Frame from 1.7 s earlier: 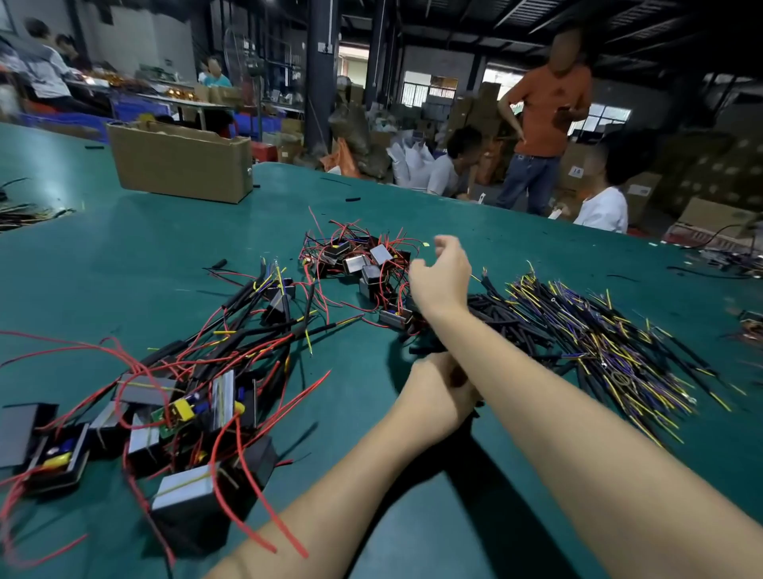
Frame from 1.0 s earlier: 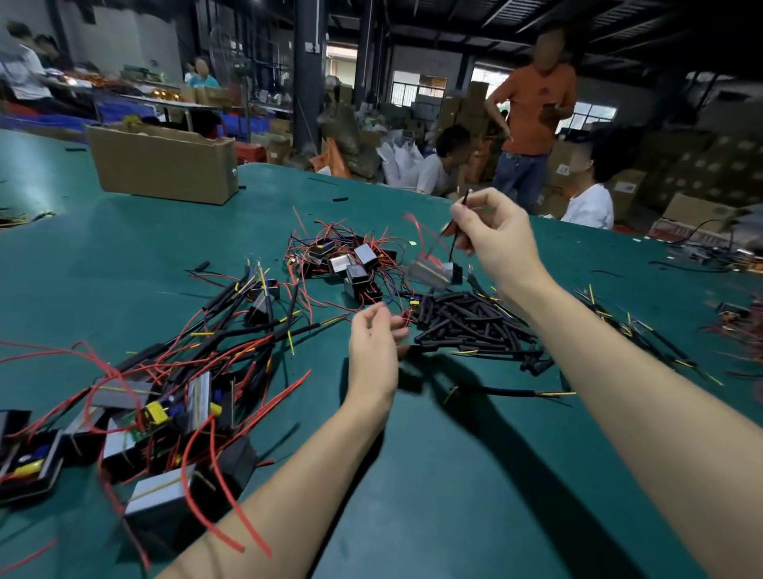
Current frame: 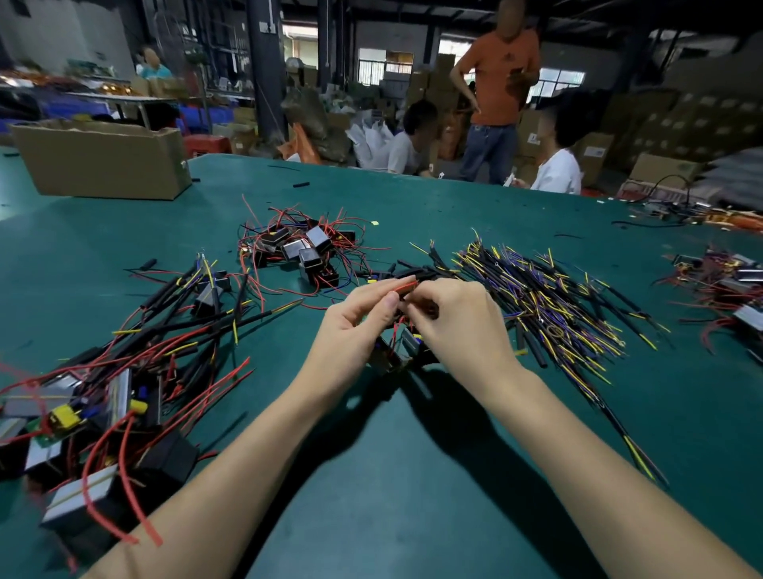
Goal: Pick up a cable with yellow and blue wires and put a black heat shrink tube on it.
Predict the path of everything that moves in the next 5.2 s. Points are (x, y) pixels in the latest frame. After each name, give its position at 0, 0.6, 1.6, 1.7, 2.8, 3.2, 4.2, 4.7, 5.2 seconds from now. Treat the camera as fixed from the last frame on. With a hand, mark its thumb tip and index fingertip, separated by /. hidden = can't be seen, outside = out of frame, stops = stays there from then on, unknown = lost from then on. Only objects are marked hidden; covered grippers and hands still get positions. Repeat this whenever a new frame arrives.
black electronic module with red wires: (399, 349) (384, 344) (385, 364) (387, 362) (379, 350) (372, 370) (374, 390) (377, 395) (374, 366)
left hand: (397, 298)/(415, 279) (363, 279)/(381, 283) (415, 296)/(403, 257) (404, 306)/(404, 259) (353, 276)/(375, 271) (371, 284)/(391, 290) (396, 301)/(411, 320) (414, 320)/(419, 325) (343, 291)/(349, 297)
right hand: (402, 303)/(404, 303) (402, 293)/(388, 293) (412, 290)/(414, 291) (409, 296)/(412, 298) (432, 304)/(438, 315) (440, 306)/(441, 319) (413, 316)/(409, 305) (432, 305)/(430, 310) (398, 312)/(394, 312)

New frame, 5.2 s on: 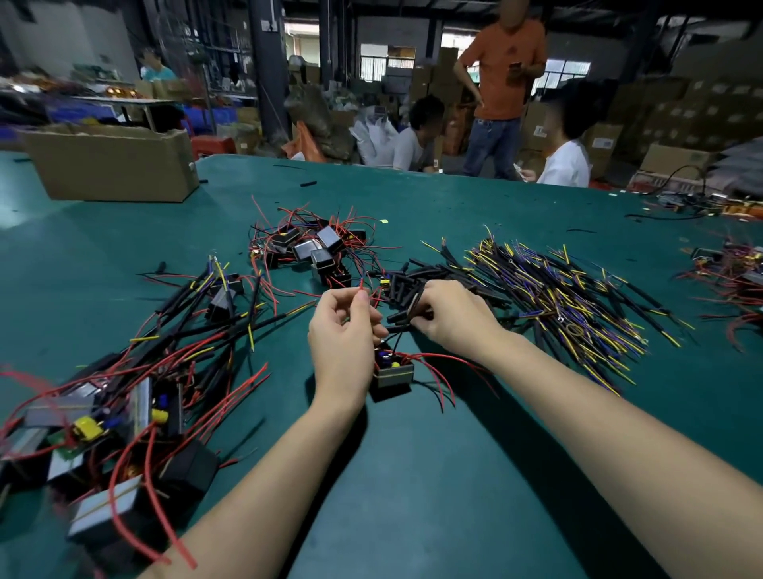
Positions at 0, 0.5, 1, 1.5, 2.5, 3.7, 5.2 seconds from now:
black electronic module with red wires: (392, 369) (394, 375) (399, 376) (400, 376) (395, 372) (417, 377) (387, 381)
black heat shrink tube: (416, 303) (460, 275) (459, 284) (454, 288) (441, 305) (422, 324) (398, 321)
left hand: (360, 293)/(366, 299) (397, 299)/(406, 302) (410, 307)/(417, 307) (414, 311)/(421, 304) (409, 336)/(409, 333) (410, 345)/(406, 344) (415, 326)/(414, 340)
right hand: (413, 312)/(410, 313) (460, 272)/(460, 265) (463, 278)/(466, 281) (456, 281)/(460, 280) (443, 293)/(446, 305) (439, 298)/(436, 301) (465, 295)/(466, 292)

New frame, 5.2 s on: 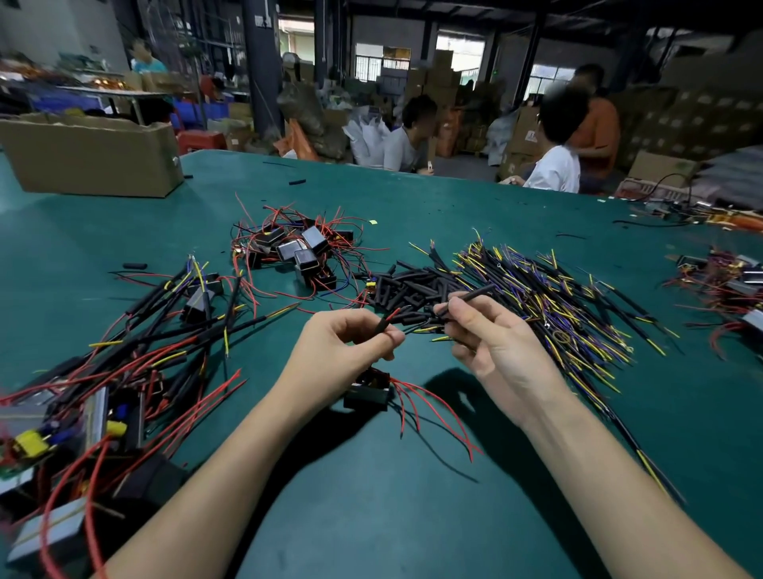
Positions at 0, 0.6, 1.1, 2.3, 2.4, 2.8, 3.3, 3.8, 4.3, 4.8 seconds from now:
black electronic module with red wires: (368, 389) (372, 389) (380, 391) (387, 394) (388, 395) (391, 391) (392, 398) (382, 394) (379, 397) (377, 391)
black heat shrink tube: (380, 326) (382, 328) (367, 318) (375, 336) (378, 336) (379, 334) (378, 344) (373, 335) (370, 332) (356, 321)
black heat shrink tube: (470, 296) (451, 308) (418, 326) (406, 340) (409, 340) (411, 336) (411, 337) (396, 344) (381, 351) (366, 359)
black cable with yellow and blue wires: hidden hidden hidden hidden hidden hidden (502, 250) (477, 321) (434, 375) (453, 357)
left hand: (399, 332)/(397, 347) (401, 335)/(397, 349) (393, 330)/(390, 340) (411, 343)/(414, 344) (413, 343)/(416, 344) (416, 339)/(418, 337) (418, 339)/(417, 318) (407, 324)/(409, 338) (404, 316)/(403, 340) (387, 305)/(398, 315)
right hand: (450, 301)/(451, 298) (432, 310)/(440, 314) (397, 340)/(401, 351) (505, 281)/(494, 290) (547, 280)/(534, 284) (521, 288)/(523, 282) (508, 274)/(512, 277) (471, 342)/(473, 343) (479, 423)/(483, 422) (505, 417)/(511, 418)

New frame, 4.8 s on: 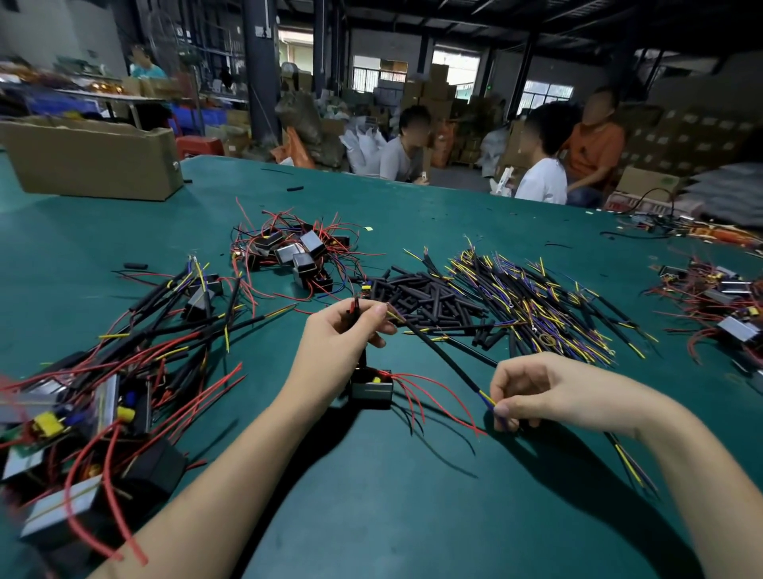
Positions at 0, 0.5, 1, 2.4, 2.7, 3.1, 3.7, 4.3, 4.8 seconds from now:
black electronic module with red wires: (371, 387) (381, 392) (381, 392) (382, 394) (383, 388) stops
black heat shrink tube: (352, 320) (367, 325) (378, 328) (383, 335) (387, 330) (388, 328) hidden hidden hidden
black heat shrink tube: (361, 356) (373, 361) hidden hidden hidden hidden (387, 352) hidden hidden
black cable with yellow and blue wires: (444, 355) (458, 378) (450, 369) hidden hidden hidden hidden hidden hidden
left hand: (382, 305)/(392, 315) (399, 315)/(408, 320) (409, 320)/(413, 319) (410, 335)/(396, 345) (419, 338)/(411, 327) (414, 325)/(413, 321) (407, 319)/(411, 317) (414, 326)/(423, 324) (413, 322)/(421, 334)
right hand: (492, 413)/(497, 413) (408, 325)/(404, 330) (414, 331)/(412, 332) (418, 330)/(419, 339) (422, 326)/(422, 335) (423, 332)/(418, 331) (423, 329)/(417, 325) (428, 326)/(421, 325) (423, 330)/(415, 323)

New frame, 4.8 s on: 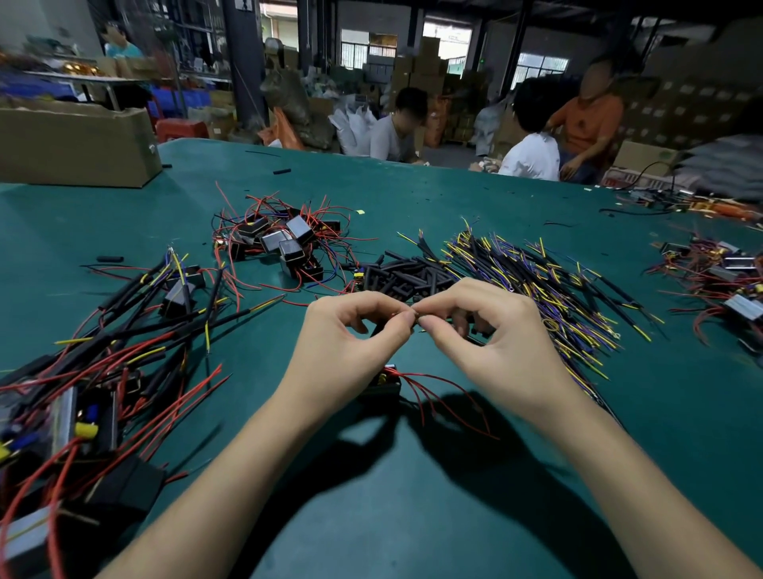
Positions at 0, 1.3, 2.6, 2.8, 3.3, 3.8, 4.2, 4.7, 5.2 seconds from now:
black electronic module with red wires: (381, 386) (376, 401) (356, 414) (355, 415) (350, 418) (351, 410) (358, 411) (362, 414) (370, 407)
left hand: (409, 314)/(418, 326) (418, 335)/(418, 336) (413, 349)/(406, 349) (416, 347)/(408, 352) (416, 343)/(404, 345) (407, 315)/(396, 325) (410, 325)/(396, 333) (404, 340)/(402, 341) (408, 328)/(405, 340)
right hand: (420, 322)/(412, 315) (424, 331)/(427, 335) (416, 347)/(422, 353) (415, 348)/(420, 355) (414, 341)/(422, 345) (416, 329)/(419, 342) (422, 336)/(427, 335) (417, 343)/(416, 353) (425, 335)/(424, 339)

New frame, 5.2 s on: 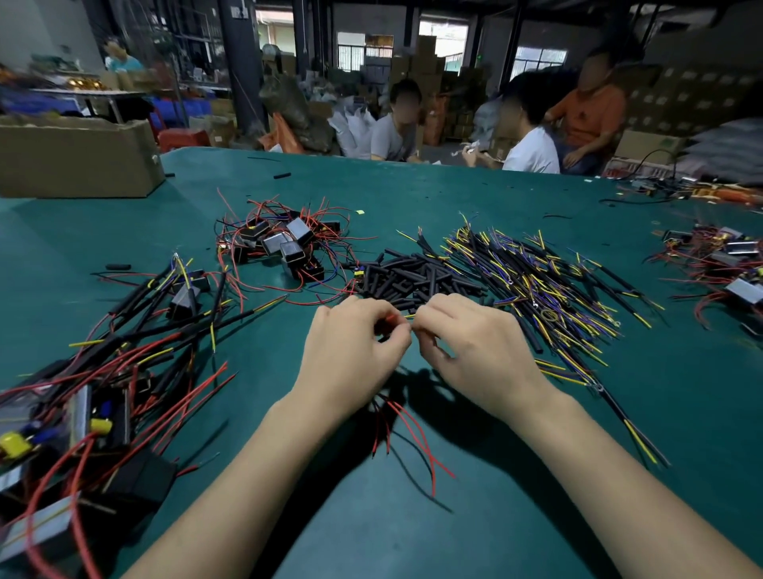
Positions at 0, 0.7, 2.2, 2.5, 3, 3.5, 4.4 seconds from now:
black electronic module with red wires: (372, 400) (354, 403) (339, 401) stops
black cable with yellow and blue wires: hidden hidden (423, 318) (422, 323) (434, 329) (447, 390) (472, 408)
left hand: (406, 321)/(404, 333) (405, 325)/(405, 334) (400, 309)/(396, 317) (413, 315)/(413, 313) (409, 316)/(409, 324) (404, 316)/(405, 320) (397, 322)/(401, 328)
right hand: (423, 328)/(422, 332) (417, 331)/(418, 334) (413, 325)/(421, 317) (411, 329)/(418, 325) (426, 314)/(417, 316) (410, 324)/(411, 329) (413, 326)/(408, 328)

